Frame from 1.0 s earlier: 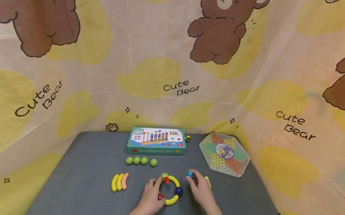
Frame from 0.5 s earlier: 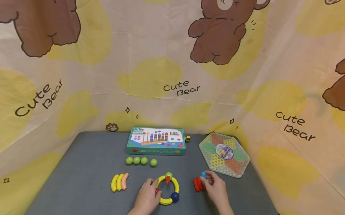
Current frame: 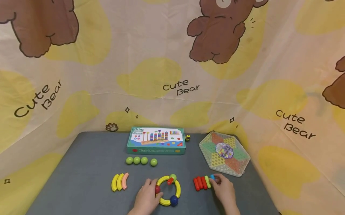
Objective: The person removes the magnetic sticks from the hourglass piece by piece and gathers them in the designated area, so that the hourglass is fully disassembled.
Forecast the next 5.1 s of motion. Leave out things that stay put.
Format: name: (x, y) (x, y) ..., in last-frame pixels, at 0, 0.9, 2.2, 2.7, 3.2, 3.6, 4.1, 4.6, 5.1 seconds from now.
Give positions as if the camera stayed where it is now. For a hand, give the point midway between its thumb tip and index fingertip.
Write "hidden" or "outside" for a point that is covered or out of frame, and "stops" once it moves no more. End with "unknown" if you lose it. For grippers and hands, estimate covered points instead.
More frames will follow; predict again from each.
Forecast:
red magnetic stick: (170, 181) (176, 184) (175, 184) (180, 178) (207, 176) (215, 179) stops
yellow curved magnetic stick: (178, 188) (181, 196) (179, 198) (180, 195) (181, 196) stops
yellow curved magnetic stick: (162, 179) (170, 179) (169, 179) (170, 179) (169, 180) (172, 180) stops
red magnetic ball: (157, 189) (161, 184) (161, 184) (161, 184) (160, 187) (163, 184) stops
green magnetic ball: (173, 177) (180, 183) hidden hidden (179, 183) (182, 185) stops
left hand: (159, 190) (162, 188) (163, 190) (163, 190) (163, 193) (166, 198) (167, 201) (167, 206) (165, 206)
right hand: (210, 179) (201, 174) (170, 185) (175, 180) (203, 176) (213, 180) (213, 178) (191, 178) (179, 187)

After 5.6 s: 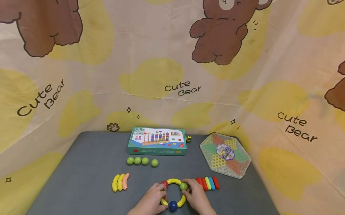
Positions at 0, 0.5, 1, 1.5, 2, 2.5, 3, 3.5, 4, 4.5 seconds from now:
yellow curved magnetic stick: (164, 201) (156, 200) (153, 194) (134, 179) (130, 180) stops
yellow curved magnetic stick: (182, 201) (182, 201) (181, 200) (180, 199) (181, 197) (178, 198) (175, 202) (174, 202) (174, 199) (173, 199)
red magnetic ball: (164, 184) (165, 184) (167, 180) (168, 178) (168, 178) (169, 176) (169, 177) (171, 177) stops
dark blue magnetic ball: (172, 206) (173, 206) (171, 202) (170, 200) (170, 199) (168, 197) (165, 199) (164, 200) (165, 196) (165, 183)
left hand: (165, 208) (158, 205) (155, 197) (136, 180) (133, 181) (157, 191) (168, 203) (167, 204) (167, 199) (164, 195)

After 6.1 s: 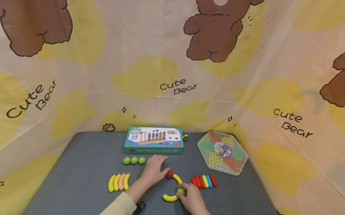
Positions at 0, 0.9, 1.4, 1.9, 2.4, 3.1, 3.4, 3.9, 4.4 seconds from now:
yellow curved magnetic stick: (170, 198) (168, 202) (161, 195) (163, 199) (159, 193) (147, 181) (137, 178) (132, 181) (131, 182)
yellow curved magnetic stick: (178, 179) (179, 186) (179, 190) stops
red magnetic ball: (169, 174) (173, 178) (177, 180) stops
green magnetic ball: (181, 191) (176, 201) (170, 200) stops
left hand: (167, 165) (169, 206) (165, 201) (165, 204) (163, 195) (147, 182) (139, 179) (133, 183) (134, 182)
right hand: (173, 193) (175, 191) (175, 184) stops

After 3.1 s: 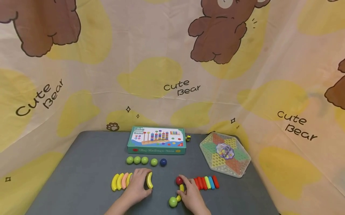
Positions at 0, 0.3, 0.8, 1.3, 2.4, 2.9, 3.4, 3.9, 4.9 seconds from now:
yellow curved magnetic stick: (149, 180) (140, 178) (135, 181) stops
yellow curved magnetic stick: (181, 191) (181, 190) (181, 190) (181, 190) (171, 198) (170, 196) stops
red magnetic ball: (180, 180) (179, 180) (179, 180) (180, 180) (180, 188) stops
green magnetic ball: (173, 202) (173, 202) (173, 202) (173, 202) (162, 195) (162, 191) (165, 174) (171, 162) (170, 162)
left hand: (150, 182) (141, 179) (136, 182) (137, 182) (165, 200) (162, 195) (165, 174) (172, 163) (171, 180)

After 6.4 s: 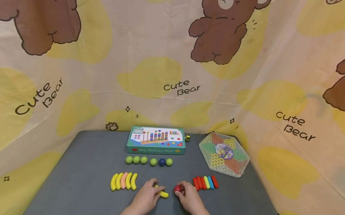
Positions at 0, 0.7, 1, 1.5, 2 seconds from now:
yellow curved magnetic stick: (162, 193) (161, 193) (150, 183) (139, 182) (137, 181)
left hand: (161, 194) (160, 192) (152, 184) (141, 184) (140, 182)

